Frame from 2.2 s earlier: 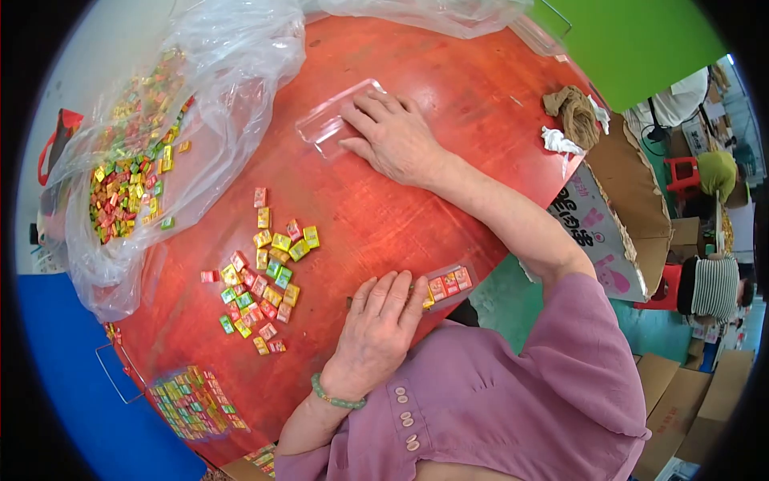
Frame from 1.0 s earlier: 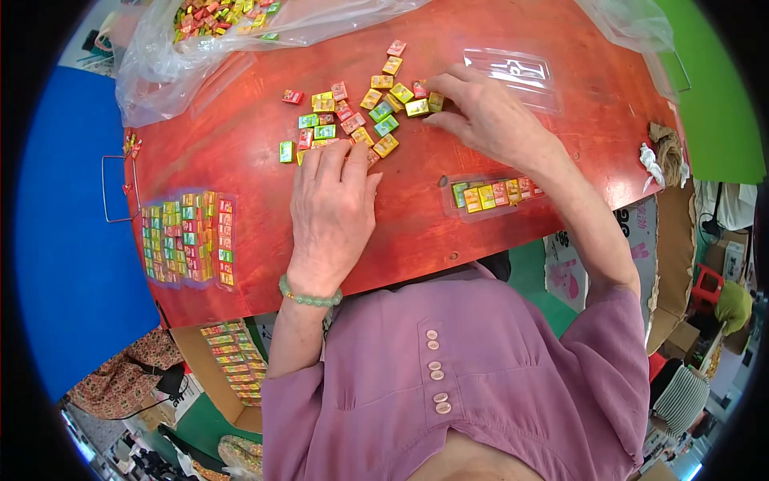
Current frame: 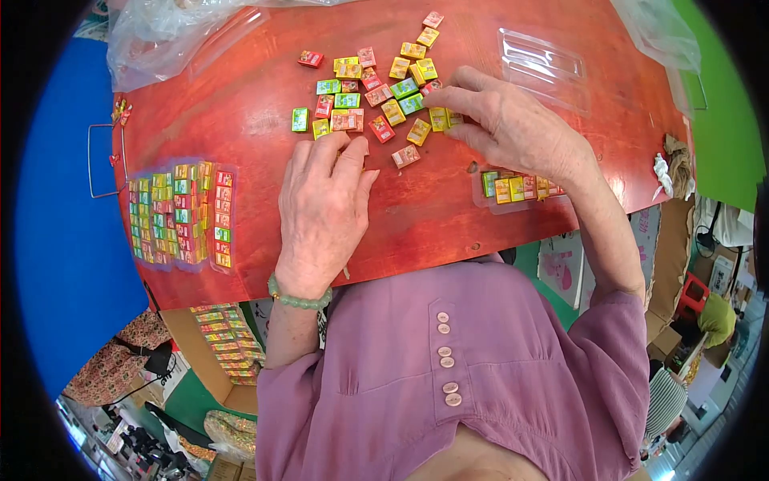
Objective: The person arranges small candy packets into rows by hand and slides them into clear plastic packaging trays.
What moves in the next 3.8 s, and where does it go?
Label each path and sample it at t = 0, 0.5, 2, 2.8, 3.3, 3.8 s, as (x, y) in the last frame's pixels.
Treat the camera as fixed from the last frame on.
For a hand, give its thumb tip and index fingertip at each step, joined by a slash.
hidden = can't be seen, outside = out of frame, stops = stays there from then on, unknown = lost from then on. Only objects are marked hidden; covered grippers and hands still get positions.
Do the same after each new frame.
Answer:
red candy packet: (361, 172) (361, 172) (369, 173) (393, 178) (398, 171) hidden
left hand: (363, 176)/(362, 139) (354, 185)/(339, 137) (369, 186)/(361, 166) (393, 188)/(389, 166) (409, 189)/(390, 156) (404, 184)/(389, 154)
right hand: (454, 126)/(434, 101) (447, 138)/(437, 112) (436, 157)/(421, 133) (440, 156)/(427, 132) (437, 162)/(425, 138) (436, 165)/(423, 139)

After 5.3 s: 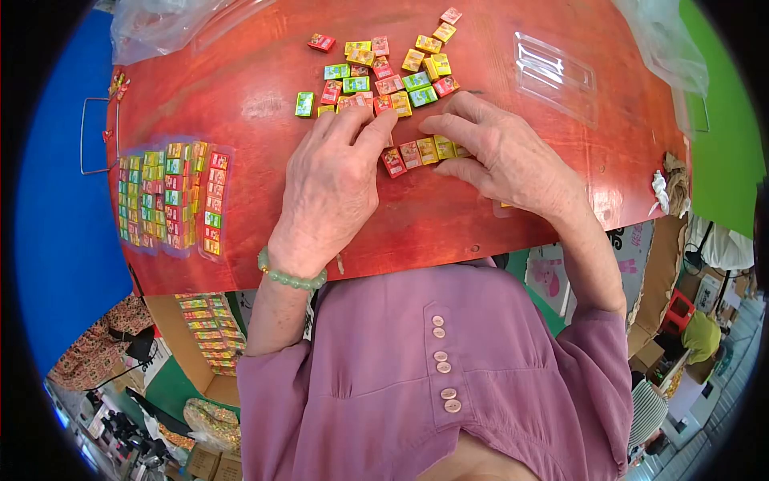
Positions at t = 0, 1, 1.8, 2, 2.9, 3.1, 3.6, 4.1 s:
green candy packet: (423, 96) (423, 96) (423, 96) (423, 96) (423, 96) (419, 97) (415, 97) (447, 111)
left hand: (376, 146)/(387, 117) (377, 184)/(378, 146) (387, 168)/(389, 139) (390, 171)/(392, 136) (404, 178)/(404, 130) (405, 177)/(404, 130) (406, 171)/(404, 127) (408, 170)/(406, 125)
right hand: (447, 164)/(427, 127) (456, 161)/(441, 127) (455, 158)/(442, 128) (451, 160)/(438, 129) (448, 132)/(439, 103) (435, 112)/(432, 96) (430, 113)/(429, 101) (455, 116)/(450, 102)

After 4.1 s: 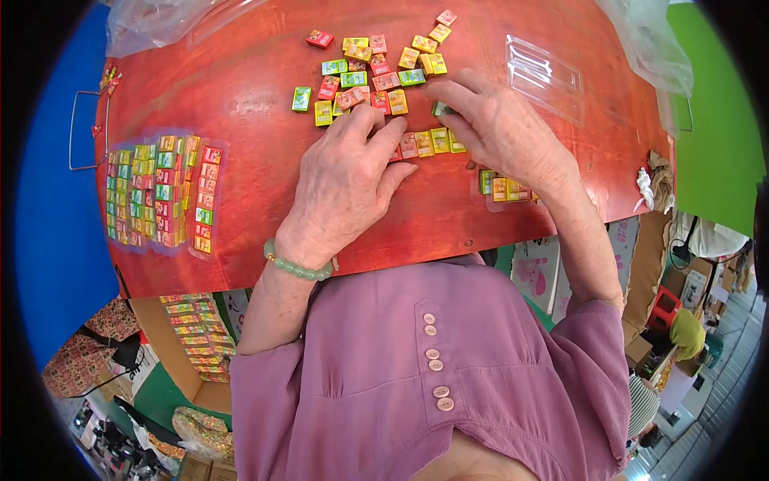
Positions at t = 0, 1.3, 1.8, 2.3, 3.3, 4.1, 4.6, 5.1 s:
clear plastic tray: (544, 94) (544, 94) (544, 94) (544, 94) (544, 94) (545, 95) (541, 97) (551, 143)
row of candy packets: (422, 144) (415, 142) (413, 144) (490, 115) (554, 96) (550, 96) (544, 97) (558, 144)
green candy packet: (442, 108) (425, 141) (423, 142) (501, 116) (563, 101) (564, 103) (557, 106) (573, 151)
left hand: (403, 166)/(403, 120) (398, 156)/(397, 127) (396, 160)/(396, 126) (474, 120)/(481, 95) (533, 113)/(542, 72) (518, 130)/(532, 85) (521, 119)/(534, 83) (532, 160)/(543, 116)
right hand: (450, 113)/(444, 100) (449, 156)/(443, 111) (436, 154)/(427, 129) (507, 133)/(508, 105) (570, 118)/(576, 98) (575, 122)/(579, 114) (574, 115)/(578, 103) (587, 161)/(592, 137)

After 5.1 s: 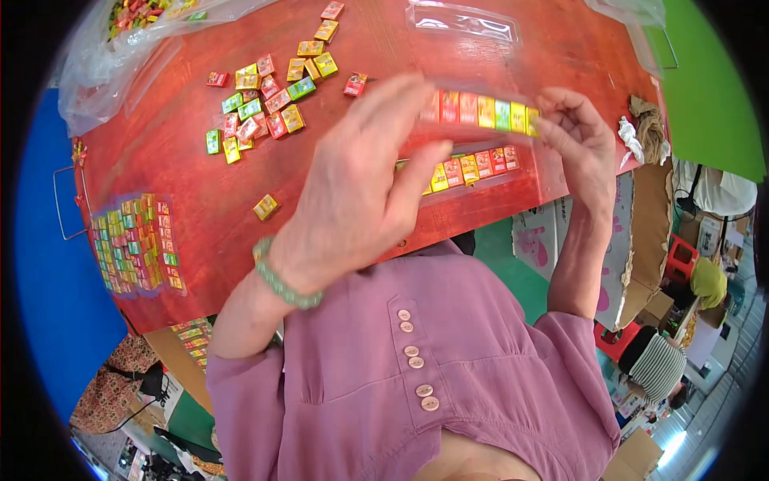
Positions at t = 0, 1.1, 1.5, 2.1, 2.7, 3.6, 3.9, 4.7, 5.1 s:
clear plastic tray: (477, 112) (476, 178) (459, 202) (217, 256) (165, 255) (157, 240) (156, 243) stops
clear tray filled with candy packets: (465, 170) (465, 200) (445, 226) (208, 279) (165, 267) (145, 243) (146, 245) hidden hidden
row of candy packets: (479, 112) (477, 181) (459, 204) (210, 262) (161, 257) (156, 242) stops
red candy packet: (356, 84) (356, 84) (356, 84) (356, 84) (356, 84) (356, 84) (356, 84) (368, 107) (374, 119)
left hand: (430, 145)/(430, 88) (435, 202)/(437, 154) (412, 223)/(415, 175) (222, 285)/(170, 254) (185, 289)/(147, 287) (179, 281)/(149, 270) (176, 285)/(149, 270) (271, 180)/(239, 133) (307, 194)/(292, 147)
right hand: (535, 123)/(538, 92) (482, 204)/(482, 149) (485, 212)/(469, 178) (233, 232)/(206, 228) (178, 217)/(153, 223) (171, 217)/(130, 192) (166, 226)/(132, 190) (354, 107)/(312, 89) (392, 115)/(382, 92)

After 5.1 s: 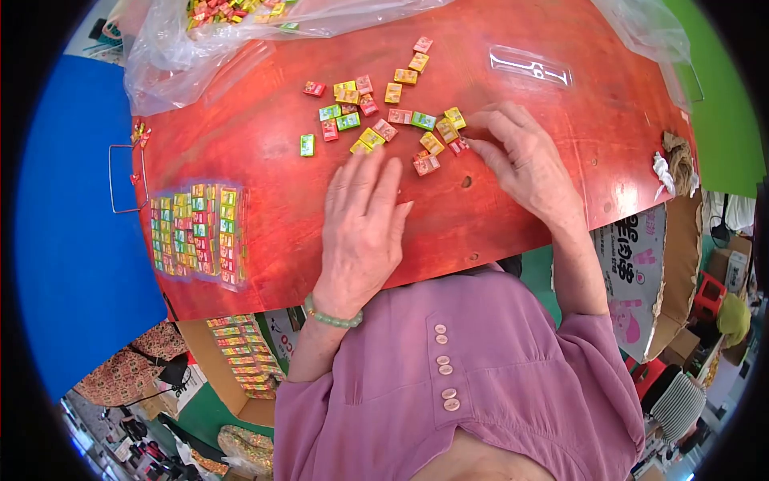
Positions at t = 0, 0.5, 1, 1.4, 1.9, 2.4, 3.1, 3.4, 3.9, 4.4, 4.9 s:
red candy packet: (459, 146) (461, 152) (459, 174) (455, 180) (451, 187) (468, 198) hidden hidden hidden hidden hidden
pink candy packet: (425, 165) (425, 165) (425, 165) (421, 180) (434, 186) (440, 198) (425, 208) (395, 216) (404, 188) stops
yellow candy packet: (361, 149) (361, 149) (361, 149) (361, 149) (363, 147) (378, 204) (364, 201) stops
left hand: (399, 204)/(394, 159) (380, 206)/(380, 181) (399, 210)/(395, 180) (374, 191)/(360, 172) (366, 154)/(356, 130) (372, 211)/(377, 183) (365, 216)/(353, 187) (350, 214)/(338, 189) (335, 218)/(330, 198) (345, 216)/(334, 184) (362, 216)/(354, 183)
right hand: (477, 144)/(470, 123) (468, 164)/(464, 138) (462, 183)/(456, 159) (445, 187)/(430, 176) (452, 195)/(450, 176) (461, 212)/(456, 185) (432, 222)/(425, 191) (410, 228)/(397, 199) (405, 188)/(398, 162) (391, 145)/(375, 131) (387, 153)/(370, 139)

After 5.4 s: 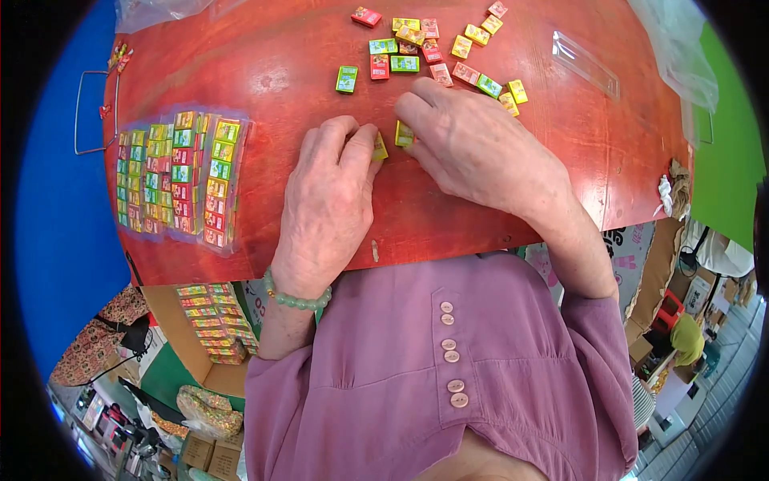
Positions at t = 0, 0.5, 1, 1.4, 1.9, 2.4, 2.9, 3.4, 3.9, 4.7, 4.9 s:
row of candy packets: hidden (431, 152) (433, 153) (435, 153) (434, 153) (444, 155) (444, 161) (600, 77) (594, 66) stops
green candy packet: (488, 85) (488, 85) (488, 85) (488, 85) (502, 97) (482, 154) (557, 118) (613, 93) (608, 78) (607, 82) (610, 86)
yellow candy packet: (405, 135) (430, 152) (429, 153) (431, 153) (431, 153) (433, 155) hidden hidden hidden hidden hidden
yellow candy packet: (379, 148) (412, 156) (418, 159) (419, 156) hidden hidden hidden hidden hidden hidden hidden
left hand: (366, 162)/(372, 128) (400, 179)/(412, 123) (413, 172)/(422, 132) (420, 169)/(422, 133) (417, 172)/(424, 128) (418, 173)/(428, 131) (428, 175)/(436, 141) (589, 75)/(595, 60) (587, 67)/(585, 53) (572, 72)/(583, 57) (566, 48)/(578, 40)
right hand: (423, 144)/(421, 128) (466, 177)/(469, 141) (455, 169)/(454, 143) (497, 101)/(505, 82) (502, 107)/(505, 91) (476, 175)/(478, 136) (458, 179)/(461, 150) (602, 92)/(608, 82) (599, 77)/(602, 67) (601, 106)/(606, 92) (577, 121)/(578, 102)

